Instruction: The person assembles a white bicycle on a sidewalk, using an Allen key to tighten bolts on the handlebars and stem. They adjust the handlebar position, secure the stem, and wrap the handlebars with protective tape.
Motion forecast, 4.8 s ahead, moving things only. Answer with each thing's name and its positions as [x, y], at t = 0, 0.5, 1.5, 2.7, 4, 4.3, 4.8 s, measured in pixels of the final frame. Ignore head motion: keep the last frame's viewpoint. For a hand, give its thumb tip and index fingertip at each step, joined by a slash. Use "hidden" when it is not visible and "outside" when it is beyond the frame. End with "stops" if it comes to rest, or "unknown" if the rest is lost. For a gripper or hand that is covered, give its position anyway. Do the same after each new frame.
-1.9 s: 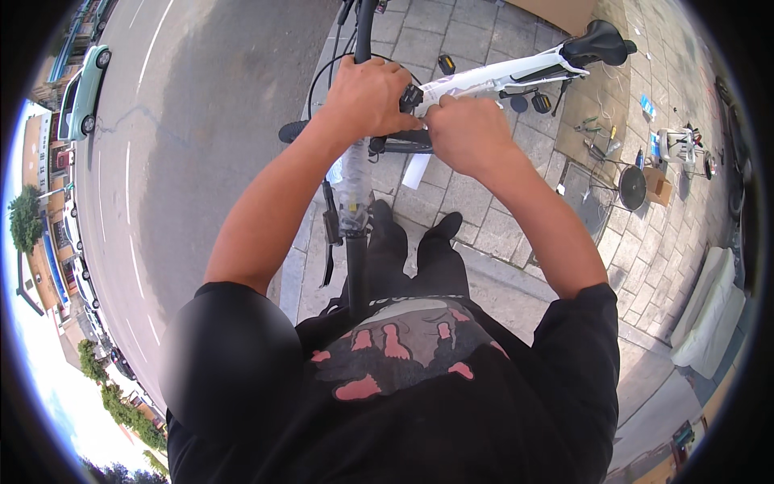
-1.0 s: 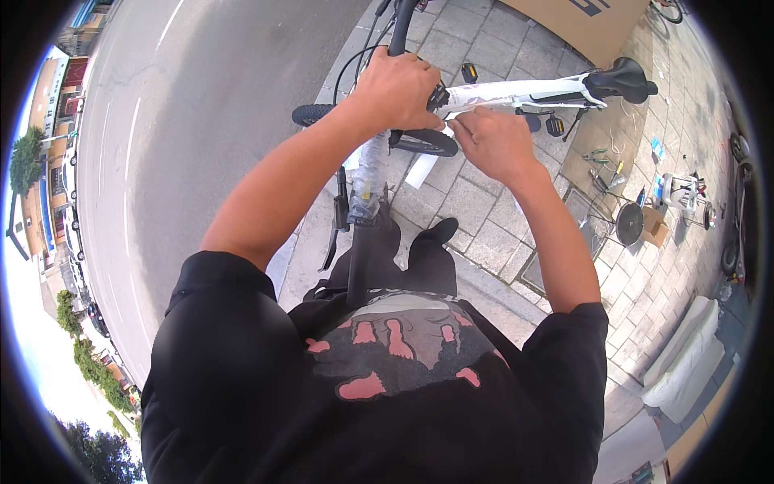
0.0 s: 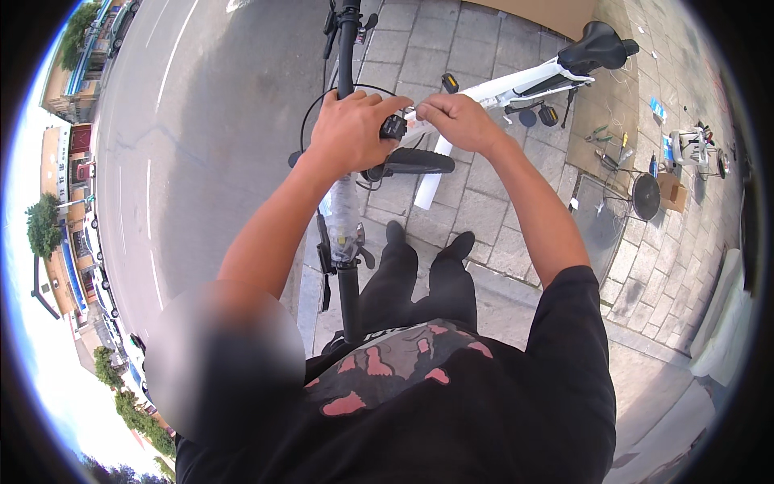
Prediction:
white bicycle: [472, 99] [469, 98] [476, 98] [453, 104] [427, 121] [427, 128] [439, 130]
metal Allen key: [414, 110] [402, 106] [404, 108] [416, 105] [373, 242] [385, 274] [387, 268]
left hand: [389, 140]/[406, 102] [389, 139]/[399, 98] [390, 141]/[403, 102] [394, 139]/[408, 102] [407, 113]/[414, 94] [407, 116]/[408, 91] [363, 102]/[372, 68]
right hand: [421, 111]/[421, 118] [409, 110]/[407, 113] [411, 113]/[410, 113] [425, 110]/[444, 114] [361, 258]/[386, 249] [352, 282]/[392, 279] [360, 275]/[395, 276]

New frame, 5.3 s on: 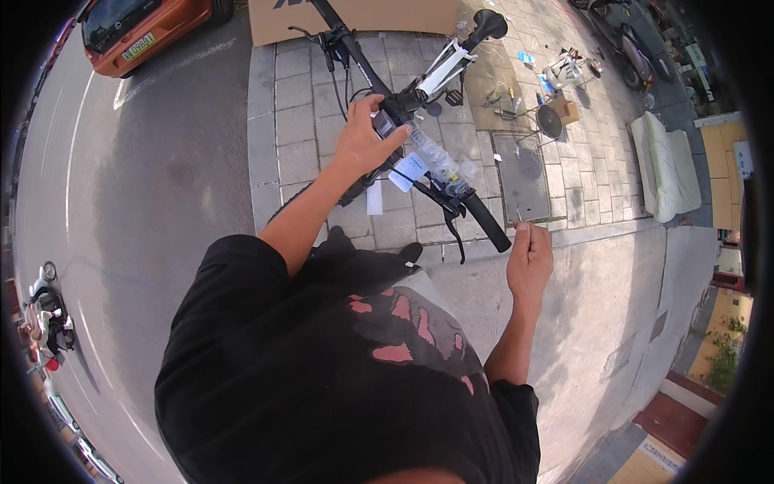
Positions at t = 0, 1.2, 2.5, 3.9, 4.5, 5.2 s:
white bicycle: [423, 91] [376, 71] [392, 75] [401, 82] [397, 71] [397, 73]
metal Allen key: [520, 221] [422, 126] [419, 116] [421, 131] [413, 113] [418, 115]
left hand: [407, 133]/[379, 99] [412, 139]/[395, 106] [404, 109]/[413, 104] [408, 110]/[417, 107] stops
right hand: [514, 227]/[516, 224] [428, 125]/[442, 132] [425, 118]/[438, 122] [428, 130]/[434, 135] [419, 115]/[433, 122] [422, 115]/[438, 127]

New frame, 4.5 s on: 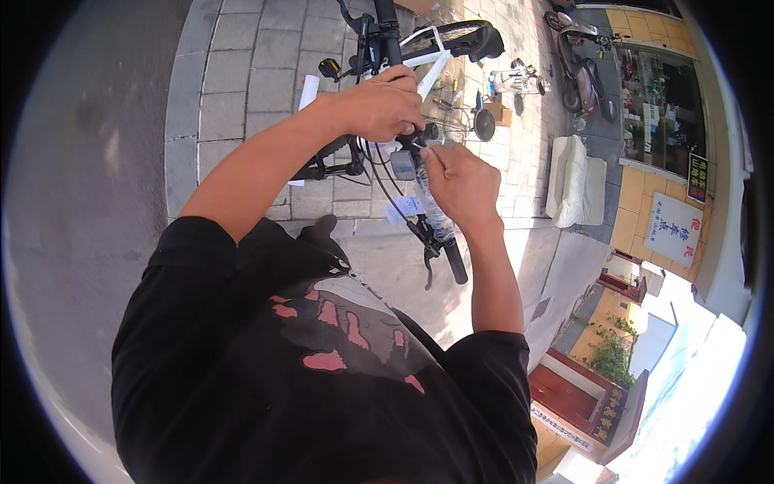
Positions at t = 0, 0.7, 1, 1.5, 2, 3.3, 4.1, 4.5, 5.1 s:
white bicycle: [409, 82] [411, 85] [408, 84] [408, 79] [405, 94] [379, 55] [360, 31] [385, 43] [372, 54]
metal Allen key: [420, 144] [421, 145] [422, 147] [417, 141] [465, 191] [461, 170] [480, 194] [495, 175] [508, 144]
left hand: [408, 131]/[416, 130] [409, 132]/[418, 131] [409, 131]/[417, 132] [407, 131]/[415, 131] [400, 125]/[408, 123] [357, 37]/[330, 9] [356, 21]/[336, 12] [410, 57]/[387, 48] [391, 88]/[353, 98]
right hand: [428, 152]/[435, 160] [429, 151]/[436, 162] [429, 153]/[432, 165] [424, 155]/[424, 162] [459, 203]/[465, 211] [461, 173]/[462, 176] [487, 193]/[478, 196] [500, 176]/[493, 180] [511, 145]/[506, 148]

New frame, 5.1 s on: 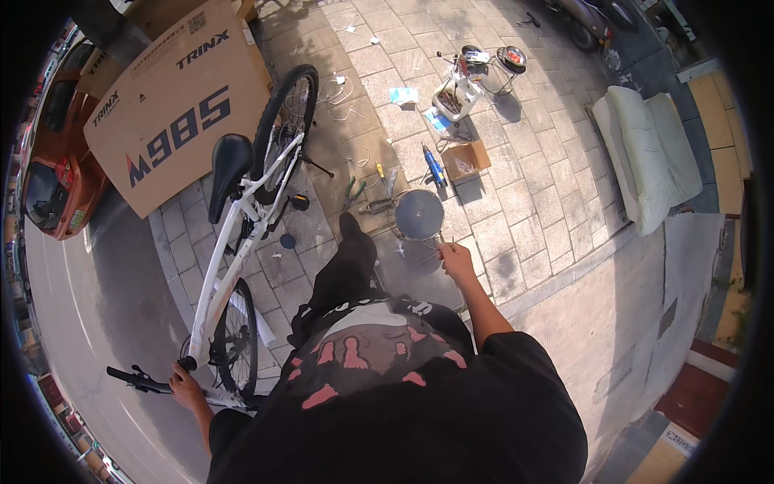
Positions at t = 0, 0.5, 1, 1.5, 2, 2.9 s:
white bicycle: [236, 248] [243, 264] [250, 238] [262, 192] [245, 200] [215, 255]
metal Allen key: [438, 246] [458, 200] [461, 130] [455, 104] hidden hidden
left hand: [175, 363]/[176, 368] [181, 370]/[185, 386] [230, 335]/[220, 343] [215, 256]/[213, 282] [245, 246]/[244, 278] [306, 293]/[314, 305]
right hand: [441, 247]/[439, 253] [469, 192]/[469, 206] [470, 118]/[471, 131] [463, 97]/[464, 107] [458, 104]/[460, 108] [295, 106]/[283, 103]

